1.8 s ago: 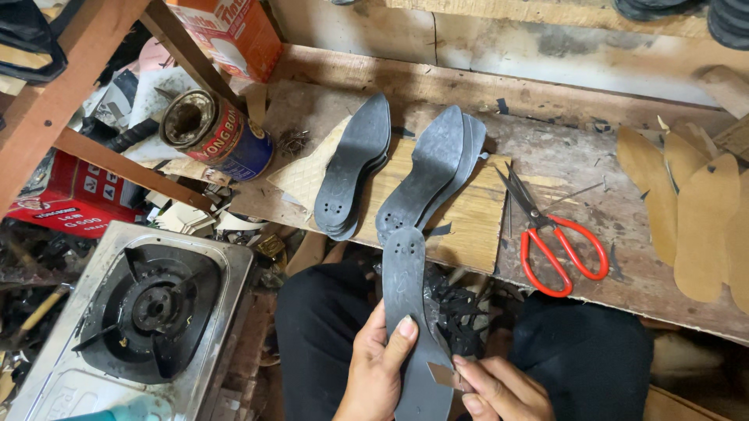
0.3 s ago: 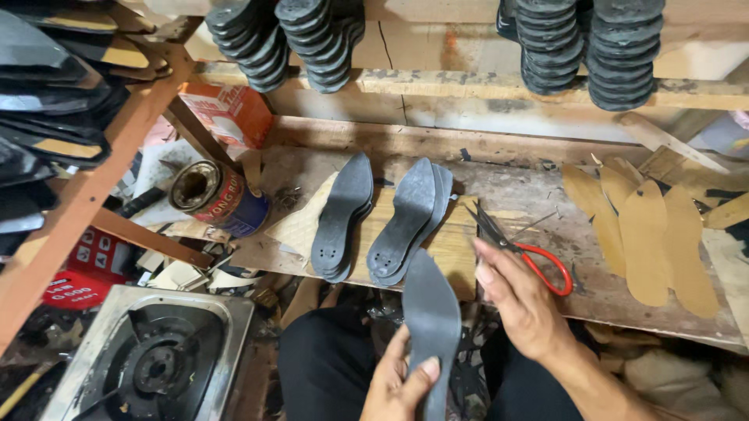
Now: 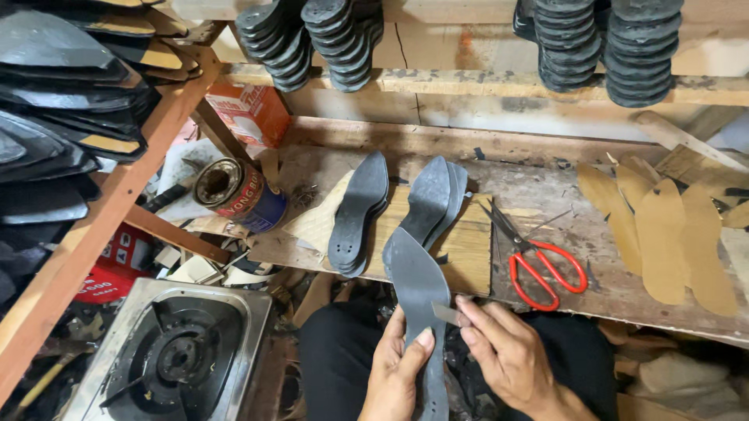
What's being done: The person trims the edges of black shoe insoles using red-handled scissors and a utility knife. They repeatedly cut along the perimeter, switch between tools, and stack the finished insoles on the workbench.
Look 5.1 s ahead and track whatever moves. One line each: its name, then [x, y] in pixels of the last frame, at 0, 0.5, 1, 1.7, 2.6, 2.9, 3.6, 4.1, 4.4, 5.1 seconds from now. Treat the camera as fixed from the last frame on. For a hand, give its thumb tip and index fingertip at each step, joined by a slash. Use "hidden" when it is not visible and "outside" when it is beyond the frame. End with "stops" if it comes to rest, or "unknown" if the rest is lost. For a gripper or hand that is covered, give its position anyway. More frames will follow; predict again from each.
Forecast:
red utility knife: [470, 324] [518, 283] [574, 238] [574, 244] [574, 245] [574, 246] [572, 246] [568, 245] stops
black shoe insole: [424, 322] [496, 351] [361, 225] [380, 218] [382, 220] [392, 224] [404, 222] [352, 215] stops
left hand: [429, 336]/[419, 296] [453, 355]/[453, 307] [377, 237]/[339, 209] [383, 252]/[373, 225] [384, 246]/[369, 222] [381, 256]/[381, 228] [390, 243]/[391, 222] [367, 248]/[353, 213] [366, 257]/[357, 219] [440, 252]/[422, 212]
right hand: [469, 329]/[465, 298] [515, 281]/[511, 262] [561, 231]/[567, 220] [560, 239]/[569, 226] [560, 240]/[568, 226] [559, 240]/[567, 226] [557, 238]/[565, 226] [554, 239]/[562, 226] stops

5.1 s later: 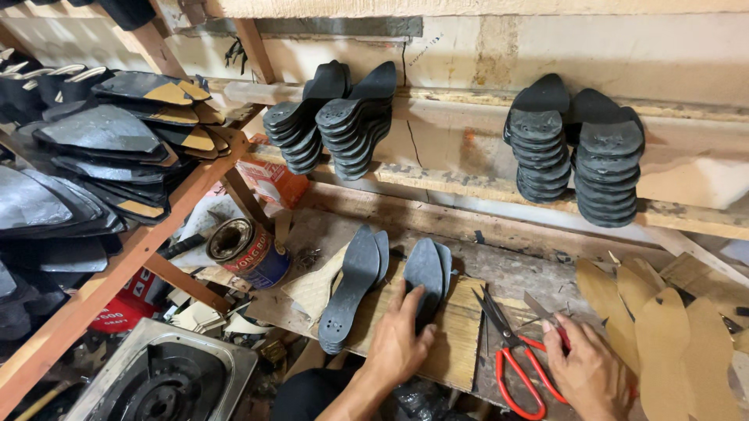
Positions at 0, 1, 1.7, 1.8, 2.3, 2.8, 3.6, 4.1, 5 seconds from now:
red utility knife: [564, 337] outside outside outside [519, 382] [526, 383] [474, 410] [478, 407] [530, 357]
black shoe insole: [418, 298] [402, 407] [404, 415] outside outside outside [443, 410] [431, 418] outside
left hand: [432, 329]/[418, 286] [408, 393]/[396, 367] [416, 418]/[414, 383] outside/[420, 384] [428, 420]/[445, 399] outside/[450, 416] outside/[430, 384] outside/[419, 395] outside/[428, 405]
right hand: [549, 327]/[559, 315] outside/[450, 404] outside/[453, 411] [474, 403]/[468, 384] [488, 388]/[491, 368] [498, 376]/[503, 357] outside/[474, 392] outside/[498, 388] [558, 356]/[564, 328]

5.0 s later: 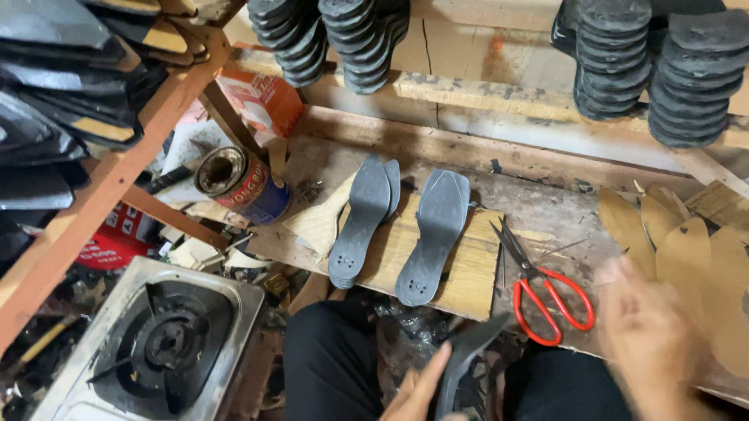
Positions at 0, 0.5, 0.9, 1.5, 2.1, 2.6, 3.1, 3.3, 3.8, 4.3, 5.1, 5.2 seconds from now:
red-handled scissors: [531, 275] [531, 275] [531, 275] [531, 275] [534, 277] [503, 307] [495, 319] [494, 318] [493, 329] [506, 341] [494, 357] [485, 352]
red utility knife: [551, 290] [572, 268] [564, 256] [576, 265] [575, 273] stops
black shoe insole: [456, 374] [410, 327] [388, 297] [386, 359] [406, 369] [395, 341] [410, 328] [414, 330] [421, 331] [418, 335] [390, 316] [377, 306]
left hand: [457, 402]/[438, 334] [391, 326]/[419, 312] [350, 292]/[400, 286] [406, 366]/[400, 346] [376, 401]/[415, 342] [394, 335]/[387, 316] [415, 306]/[412, 263] [424, 317]/[419, 268] [426, 329]/[420, 276] [420, 336]/[421, 278] [423, 339]/[432, 318] [404, 328]/[415, 310]
right hand: [579, 289]/[588, 261] [558, 265]/[564, 248] [555, 254]/[561, 241] [552, 258]/[560, 241] [542, 311]/[556, 290] [498, 353]/[501, 329] [497, 343]/[499, 298] [502, 347]/[506, 300] [512, 359]/[515, 315] [513, 361]/[526, 343] [468, 361]/[479, 336] [464, 373]/[477, 338]

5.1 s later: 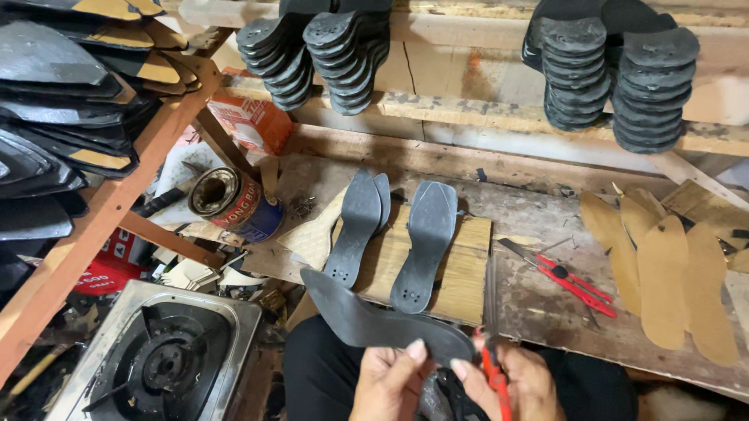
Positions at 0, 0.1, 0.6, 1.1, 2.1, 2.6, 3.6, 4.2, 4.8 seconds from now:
red-handled scissors: [489, 363] [481, 358] [478, 365] [490, 385] [493, 390] [496, 390] [501, 396] [497, 377] [505, 354]
black shoe insole: [386, 327] [373, 318] [357, 324] [354, 323] [350, 330] [354, 332] [365, 338] [418, 352] [408, 417]
left hand: [420, 348]/[428, 327] [400, 338]/[410, 320] [388, 336]/[397, 319] [384, 340]/[386, 318] [385, 350]/[389, 334] [392, 355]/[393, 342] [400, 365]/[405, 354] [432, 404]/[443, 338] [391, 376]/[437, 367]
right hand: [465, 368]/[475, 342] [462, 380]/[472, 344] [469, 406]/[492, 350] [504, 405]/[504, 370] [521, 399]/[512, 374] [530, 400]/[519, 377] [528, 420]/[520, 388] [484, 408]/[483, 398] [501, 383]/[500, 403]

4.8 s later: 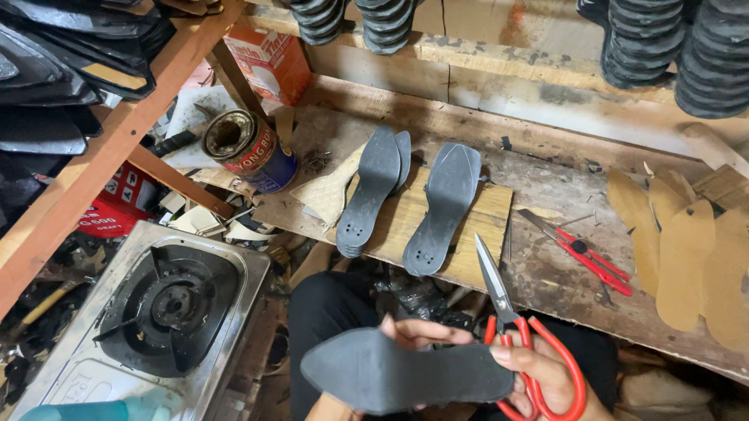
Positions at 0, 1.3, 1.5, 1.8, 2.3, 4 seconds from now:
red-handled scissors: [511, 323] [514, 249] stops
red utility knife: [580, 250] [580, 228] [530, 297] [491, 333] [492, 353] [528, 296]
black shoe insole: [410, 373] [431, 342] [432, 338] [432, 339] [434, 346] hidden
left hand: [398, 333]/[443, 329] [432, 320]/[433, 282] [430, 317]/[431, 280] [429, 320]/[429, 280] [432, 334]/[430, 289] unknown
right hand: [503, 350]/[499, 369] [568, 243]/[574, 220] [517, 304]/[523, 285] [480, 346]/[471, 317] [474, 355]/[466, 333] [524, 296]/[517, 272]

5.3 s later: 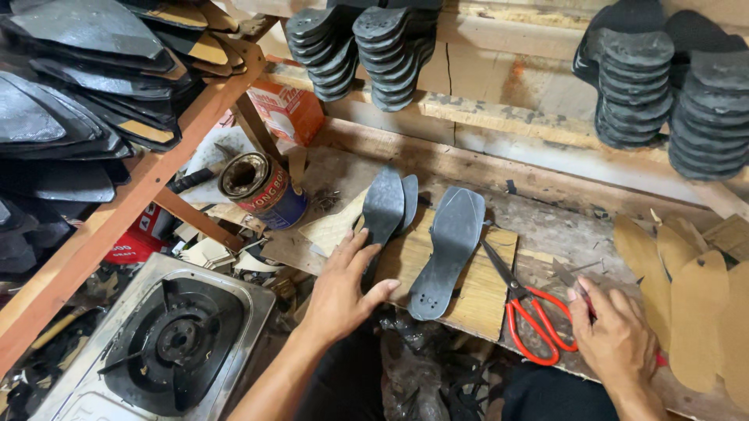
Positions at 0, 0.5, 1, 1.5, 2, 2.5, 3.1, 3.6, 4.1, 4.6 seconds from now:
red-handled scissors: [518, 296] [518, 296] [518, 296] [518, 296] [523, 292] [483, 381] [469, 417] [479, 418] outside outside
red utility knife: [589, 304] [587, 303] [594, 301] [600, 303] [615, 315] stops
black shoe insole with chalk lines: [448, 253] [450, 250] [423, 261] [412, 329] [417, 380] [406, 377] [420, 373] [427, 379] stops
left hand: [384, 281]/[373, 249] [450, 296]/[441, 263] [410, 285]/[417, 259] [394, 343]/[404, 299] [420, 345]/[419, 331] [401, 340]/[408, 332] [413, 340]/[418, 329] [423, 344]/[429, 335] stops
right hand: [574, 299]/[582, 280] [572, 297]/[581, 280] [577, 297]/[588, 281] [570, 299]/[581, 284] [539, 329]/[550, 302] outside/[483, 414] outside/[460, 391] outside/[468, 397] outside/[475, 408] outside/[477, 419]

